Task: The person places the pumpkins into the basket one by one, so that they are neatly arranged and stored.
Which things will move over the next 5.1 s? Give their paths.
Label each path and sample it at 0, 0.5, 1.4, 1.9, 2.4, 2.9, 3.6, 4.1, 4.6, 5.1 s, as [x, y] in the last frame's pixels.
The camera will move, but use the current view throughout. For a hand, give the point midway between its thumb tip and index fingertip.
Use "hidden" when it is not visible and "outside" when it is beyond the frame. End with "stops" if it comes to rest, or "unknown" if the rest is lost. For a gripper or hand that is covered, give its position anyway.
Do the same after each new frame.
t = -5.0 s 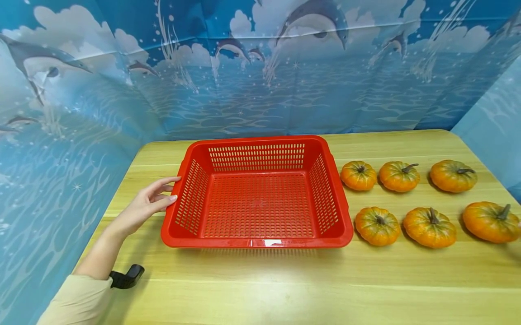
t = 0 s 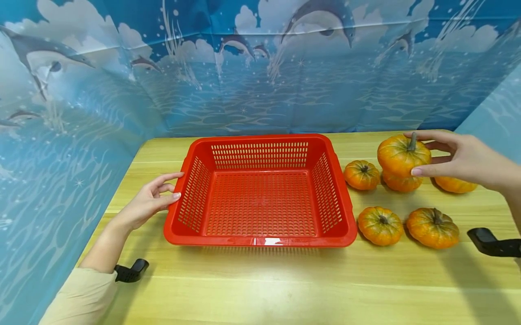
small orange pumpkin: [404, 156] [374, 147] [321, 148] [304, 148] [282, 151] [261, 151] [233, 167] [230, 175] [229, 179] [230, 180]
right hand: [419, 152] [389, 143] [334, 142] [315, 143] [292, 145] [270, 145] [241, 162] [236, 171] stops

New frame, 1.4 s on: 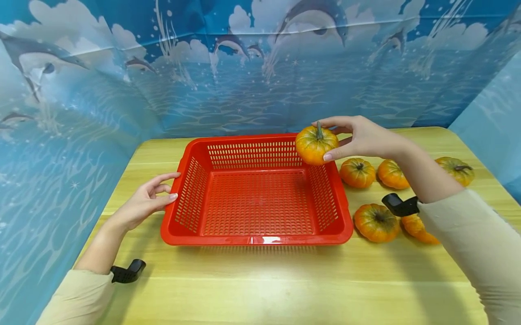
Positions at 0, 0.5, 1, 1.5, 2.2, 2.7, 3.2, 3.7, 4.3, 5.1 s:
small orange pumpkin: [317, 145] [300, 146] [278, 149] [257, 150] [229, 166] [227, 174] [226, 178] stops
right hand: [329, 140] [311, 141] [288, 144] [266, 144] [238, 161] [233, 170] [232, 175] [234, 174] [240, 163] [279, 150]

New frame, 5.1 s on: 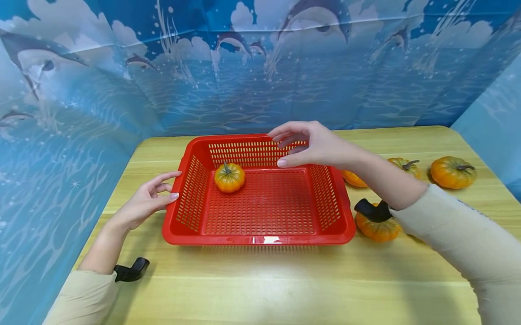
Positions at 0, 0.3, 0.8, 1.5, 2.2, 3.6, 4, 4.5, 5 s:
small orange pumpkin: [429, 223] [429, 223] [429, 223] [429, 223] [429, 223] [429, 223] [431, 224] [428, 219] [425, 213]
right hand: [282, 149] [313, 150] [367, 161] [425, 174] [457, 175] [440, 215] [438, 218] [435, 215] [435, 208]

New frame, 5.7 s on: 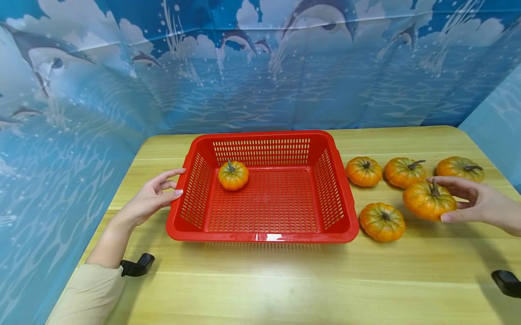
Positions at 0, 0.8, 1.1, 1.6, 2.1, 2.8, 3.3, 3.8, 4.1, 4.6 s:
small orange pumpkin: [429, 200] [418, 179] [408, 172] [389, 161] [372, 150] [348, 140] [328, 135] [311, 136] [301, 137] [288, 138]
right hand: [442, 194] [429, 175] [421, 168] [403, 157] [386, 146] [360, 135] [339, 131] [321, 131] [311, 132] [298, 133]

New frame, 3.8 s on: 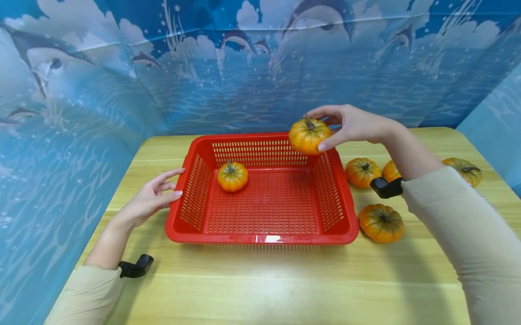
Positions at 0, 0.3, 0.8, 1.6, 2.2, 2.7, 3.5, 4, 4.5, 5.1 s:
small orange pumpkin: [310, 136] [301, 137] [288, 138] [269, 145] [265, 160] [265, 173] stops
right hand: [320, 131] [310, 132] [297, 134] [277, 140] [271, 158] [270, 170] [270, 173] [272, 172] [272, 172] [273, 165]

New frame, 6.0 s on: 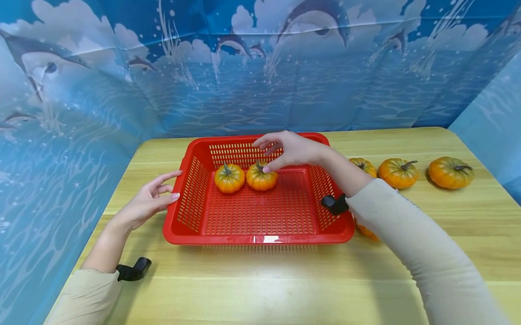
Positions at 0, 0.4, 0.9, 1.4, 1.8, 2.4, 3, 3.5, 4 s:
right hand: [266, 158] [276, 152] [300, 152] [330, 157] [352, 164] [375, 174] [393, 186] [397, 197] [395, 206]

